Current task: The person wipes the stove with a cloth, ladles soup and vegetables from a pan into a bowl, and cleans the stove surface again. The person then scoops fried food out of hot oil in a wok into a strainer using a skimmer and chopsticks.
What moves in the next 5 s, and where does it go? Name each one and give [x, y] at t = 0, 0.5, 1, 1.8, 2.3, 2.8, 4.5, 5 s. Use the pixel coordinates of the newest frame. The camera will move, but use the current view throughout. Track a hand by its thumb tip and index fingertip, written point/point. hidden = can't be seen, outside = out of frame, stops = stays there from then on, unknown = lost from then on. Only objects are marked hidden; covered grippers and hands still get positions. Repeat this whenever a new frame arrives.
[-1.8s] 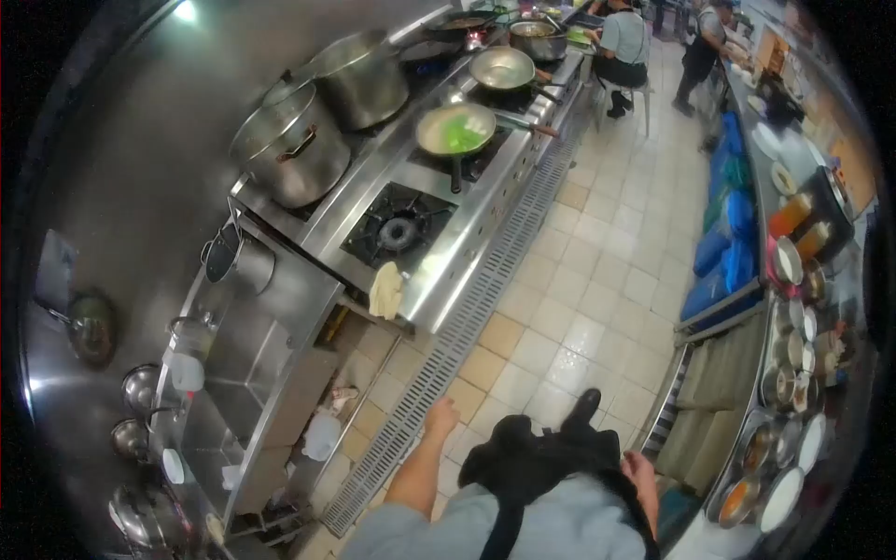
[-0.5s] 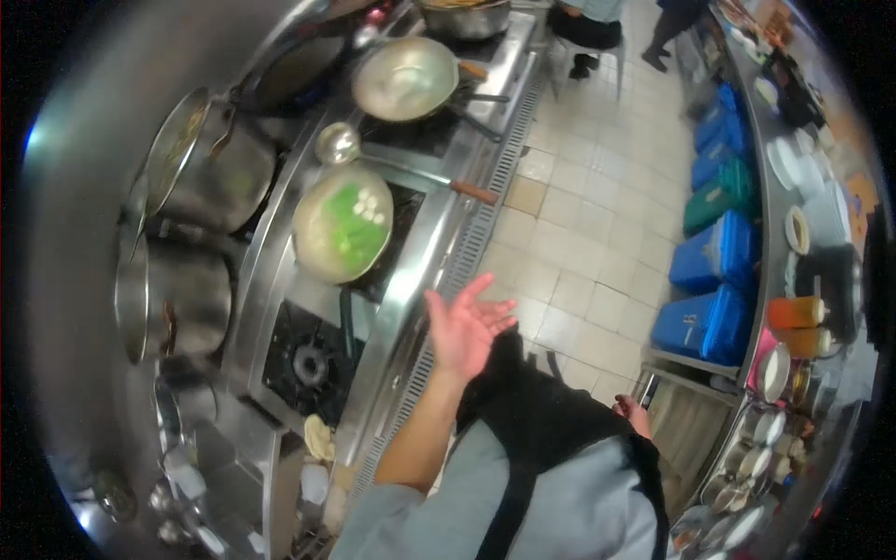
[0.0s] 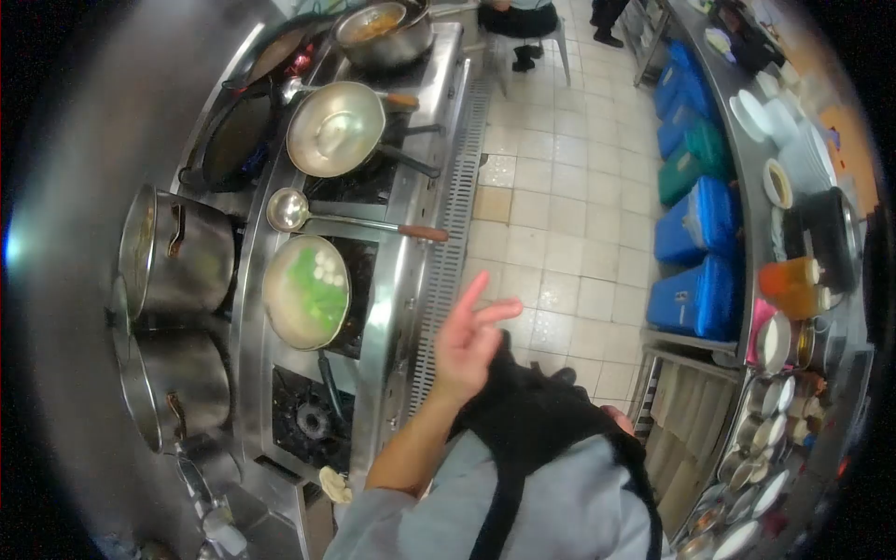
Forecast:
left hand: [490, 320]/[477, 275] [593, 403]/[566, 355] [598, 401]/[586, 351] [613, 405]/[624, 370] [599, 456]/[615, 436] [553, 458]/[547, 410] [494, 349]/[450, 283] [479, 364]/[445, 295]
right hand: [601, 414]/[603, 408] [621, 410]/[622, 403] [605, 420]/[606, 416] [607, 432]/[606, 426] [603, 437]/[603, 431] [606, 421]/[605, 413] unknown

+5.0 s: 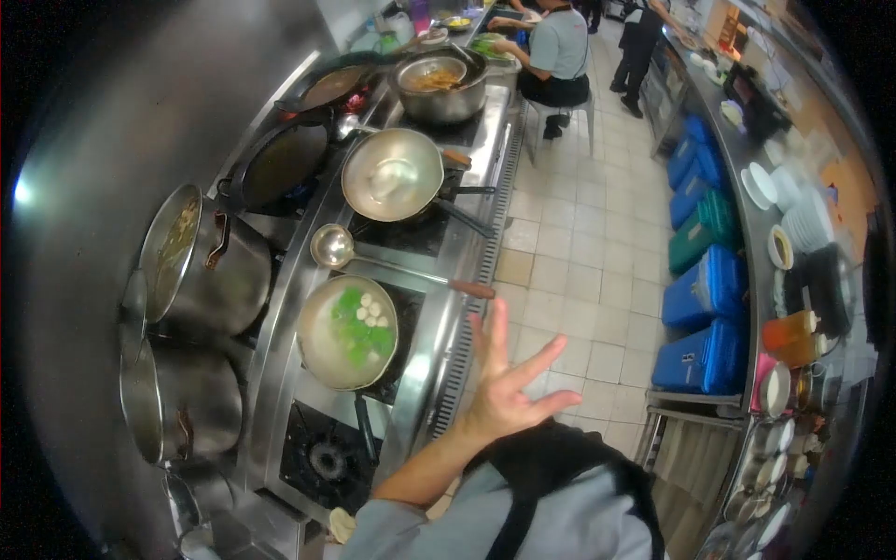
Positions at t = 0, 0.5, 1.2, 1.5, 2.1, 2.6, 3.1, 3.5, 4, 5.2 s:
yellow cloth: [340, 525] [340, 525] [340, 525] [340, 525] [340, 525] [340, 525] [342, 519] [300, 497] [285, 368] [380, 481]
left hand: [576, 400]/[559, 341] [588, 386]/[566, 330] [539, 530]/[523, 533] [526, 538]/[513, 538] outside [383, 554]/[376, 552] [347, 535]/[327, 526] [294, 508]/[284, 499] [281, 389]/[277, 374] [384, 500]/[377, 482]

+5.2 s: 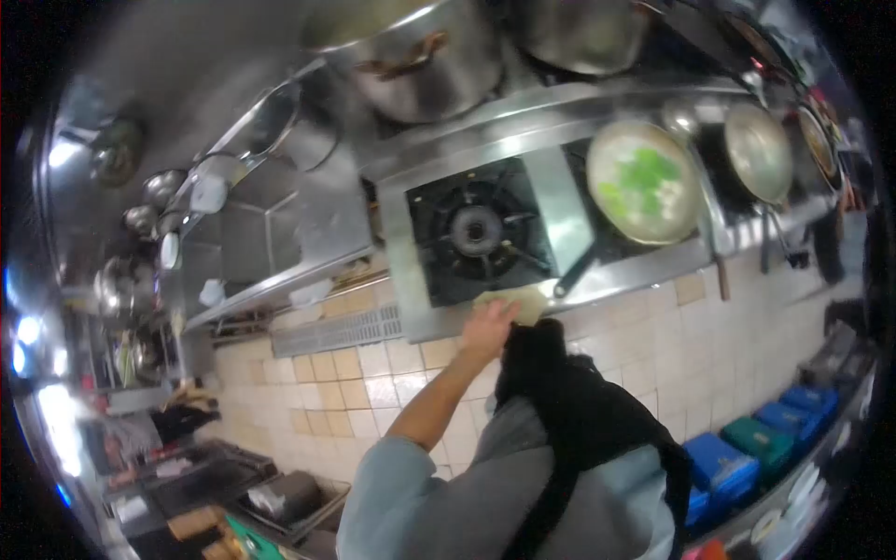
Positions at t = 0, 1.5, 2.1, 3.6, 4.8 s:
yellow cloth: [515, 304] [397, 210] stops
left hand: [498, 323]/[517, 304] [594, 277]/[568, 245] [603, 286]/[580, 277] [847, 145]/[842, 150] [826, 132]/[821, 126]
right hand: [622, 420]/[624, 414] [666, 411]/[664, 406] [678, 435]/[677, 432] [776, 366]/[773, 365] [796, 319]/[793, 319]

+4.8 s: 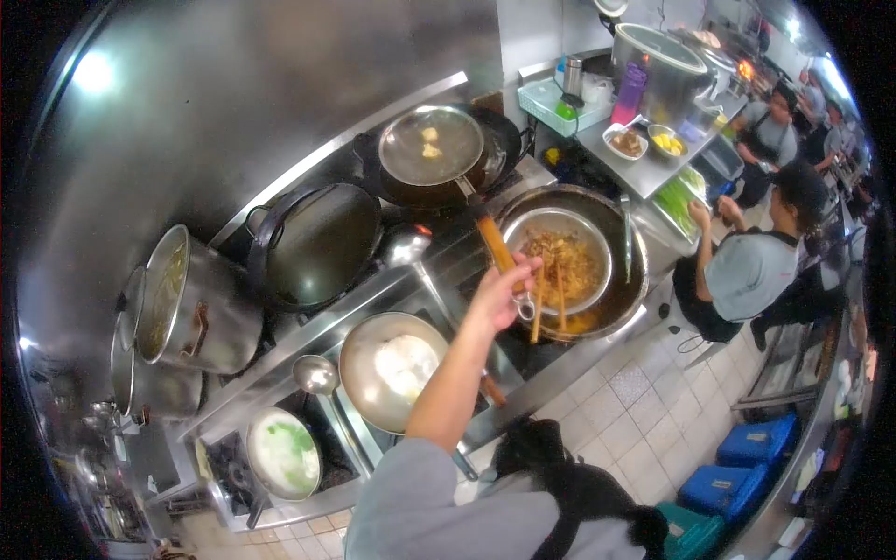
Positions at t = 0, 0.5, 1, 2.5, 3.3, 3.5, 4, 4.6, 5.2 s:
long steel ladle with wooden grip: [340, 424] [340, 424] [340, 424] [340, 424] [356, 459] [355, 492] [357, 502] [348, 508] [349, 516]
left hand: [527, 266]/[521, 256] [515, 237]/[535, 251] [499, 556]/[517, 523] outside outside outside outside outside outside
right hand: [606, 476]/[607, 473] [607, 474]/[608, 471] [611, 494]/[612, 488] [387, 528]/[397, 516] [316, 527]/[322, 513] outside/[328, 548] outside/[341, 559] outside/[325, 559] outside

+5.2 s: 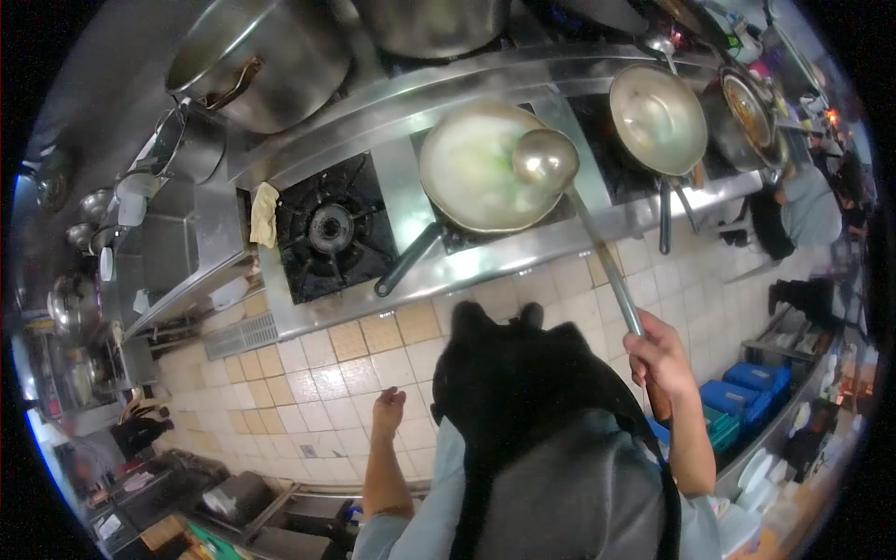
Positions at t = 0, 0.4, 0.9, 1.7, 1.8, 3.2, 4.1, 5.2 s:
black-handled soup pan: [491, 167] [491, 167] [491, 167] [491, 167] [491, 167] [495, 168] [502, 182] [717, 371]
long steel ladle with wooden grip: [599, 249] [607, 243] [597, 249] [482, 238] [406, 244] [617, 255] [618, 418] [703, 515]
left hand: [402, 393]/[397, 388] [417, 397]/[409, 392] [416, 406]/[407, 402] [425, 445]/[418, 444] [405, 441]/[400, 439] [407, 274]/[389, 247] [415, 261]/[395, 252] [687, 426]/[682, 403]
right hand: [629, 340]/[624, 312] [640, 339]/[640, 304] [632, 333]/[627, 301] [550, 333]/[532, 306] [447, 326]/[433, 302] [576, 417]/[596, 366] [565, 469]/[573, 454] [652, 554]/[663, 544]

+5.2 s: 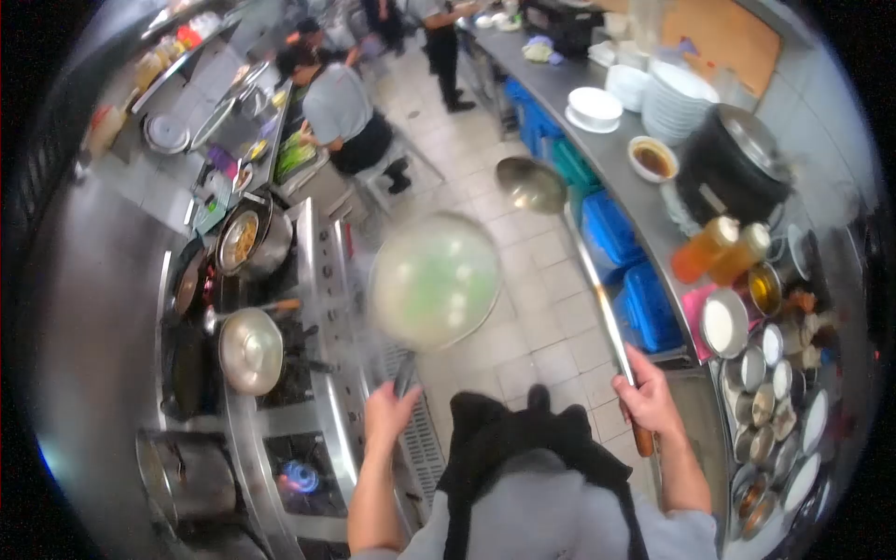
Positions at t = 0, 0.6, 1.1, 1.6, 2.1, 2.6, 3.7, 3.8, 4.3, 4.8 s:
black-handled soup pan: [434, 280] [485, 183] [508, 138] [525, 123] [537, 113] [540, 103] [524, 104] stops
long steel ladle with wooden grip: [588, 273] [537, 195] [497, 136] [539, 101] [573, 78] [562, 57] [605, 95] [611, 98] [576, 87] [552, 91]
left hand: [418, 390]/[400, 396] [432, 233]/[419, 239] [449, 165]/[433, 170] [484, 139]/[471, 145] [503, 122]/[487, 127] [497, 105]/[483, 109] [487, 102]/[472, 105] stops
right hand: [616, 382]/[617, 348] [554, 238]/[563, 221] [508, 164]/[507, 167] [566, 112]/[555, 121] [597, 83]/[588, 94] [585, 57]/[575, 68] [604, 102]/[604, 109] [606, 110]/[609, 114] [585, 105]/[588, 103] [566, 99]/[563, 104]

